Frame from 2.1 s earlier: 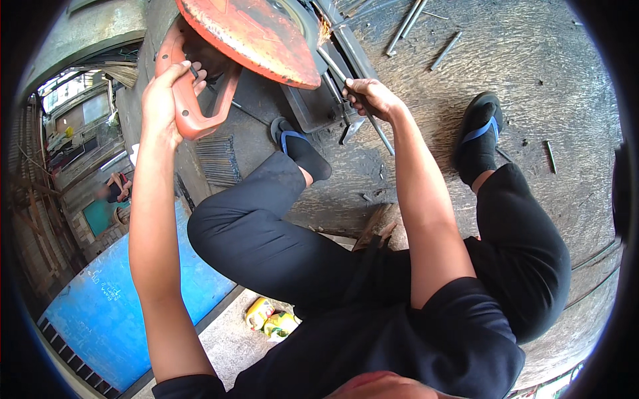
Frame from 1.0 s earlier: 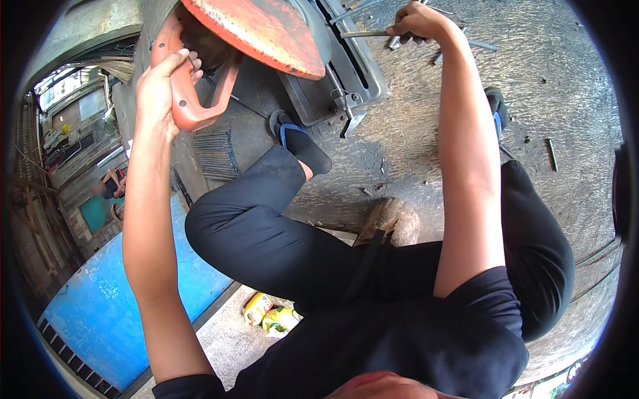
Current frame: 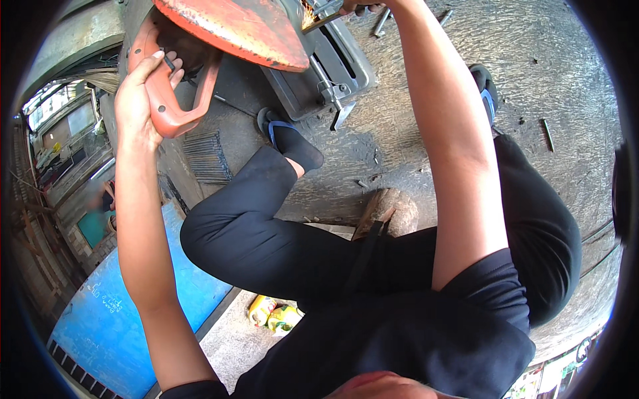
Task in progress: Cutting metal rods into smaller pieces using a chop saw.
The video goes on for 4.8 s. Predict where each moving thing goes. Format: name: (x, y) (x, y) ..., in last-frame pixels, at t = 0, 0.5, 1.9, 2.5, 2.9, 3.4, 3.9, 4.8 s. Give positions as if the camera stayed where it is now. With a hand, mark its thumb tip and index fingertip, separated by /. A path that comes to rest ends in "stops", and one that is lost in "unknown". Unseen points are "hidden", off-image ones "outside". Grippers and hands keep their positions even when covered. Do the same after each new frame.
short steel rod: (344, 12) (339, 15) (341, 19) (398, 99) (312, 195) (297, 171) (266, 68) (225, 134)
orange chop saw: (230, 42) (230, 34) (228, 34) (236, 24) (180, 41) stops
left hand: (159, 51)/(164, 48) (159, 51)/(162, 46) (159, 51)/(164, 47) (166, 29)/(161, 38) (143, 131)/(139, 98) (254, 118)/(255, 95) (229, 120)/(229, 86) (181, 147)/(210, 126)
right hand: (350, 11)/(353, 11) (350, 5)/(353, 9) (354, 15)/(355, 15) (403, 115)/(402, 101) (318, 219)/(322, 194) (280, 110)/(257, 123) (361, 44)/(312, 40) (247, 147)/(252, 113)

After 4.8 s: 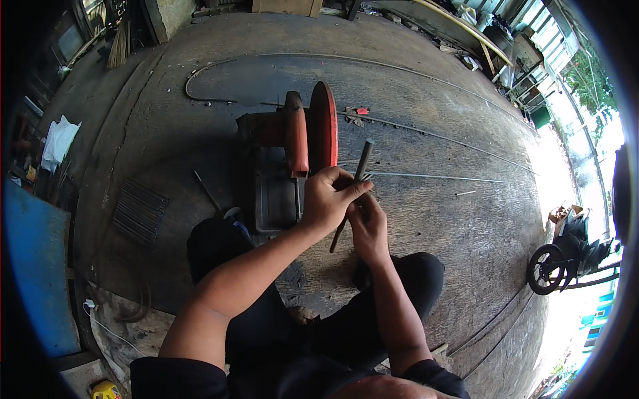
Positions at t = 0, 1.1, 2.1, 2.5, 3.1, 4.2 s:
short steel rod: (352, 195) (339, 211) (322, 209) (316, 211) (315, 212) (318, 216)
orange chop saw: (306, 132) (314, 141) stops
left hand: (370, 186)/(355, 188) (301, 129)/(292, 132) (291, 128)/(281, 121) stops
right hand: (349, 205)/(349, 196) (340, 208)/(331, 217) (323, 209)/(318, 221) stops

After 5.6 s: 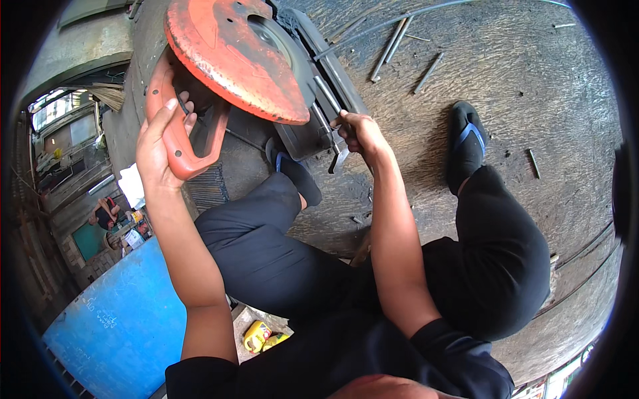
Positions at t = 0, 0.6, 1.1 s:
right hand: (344, 112)/(335, 126) (339, 117)/(337, 134) (332, 121)/(334, 133)

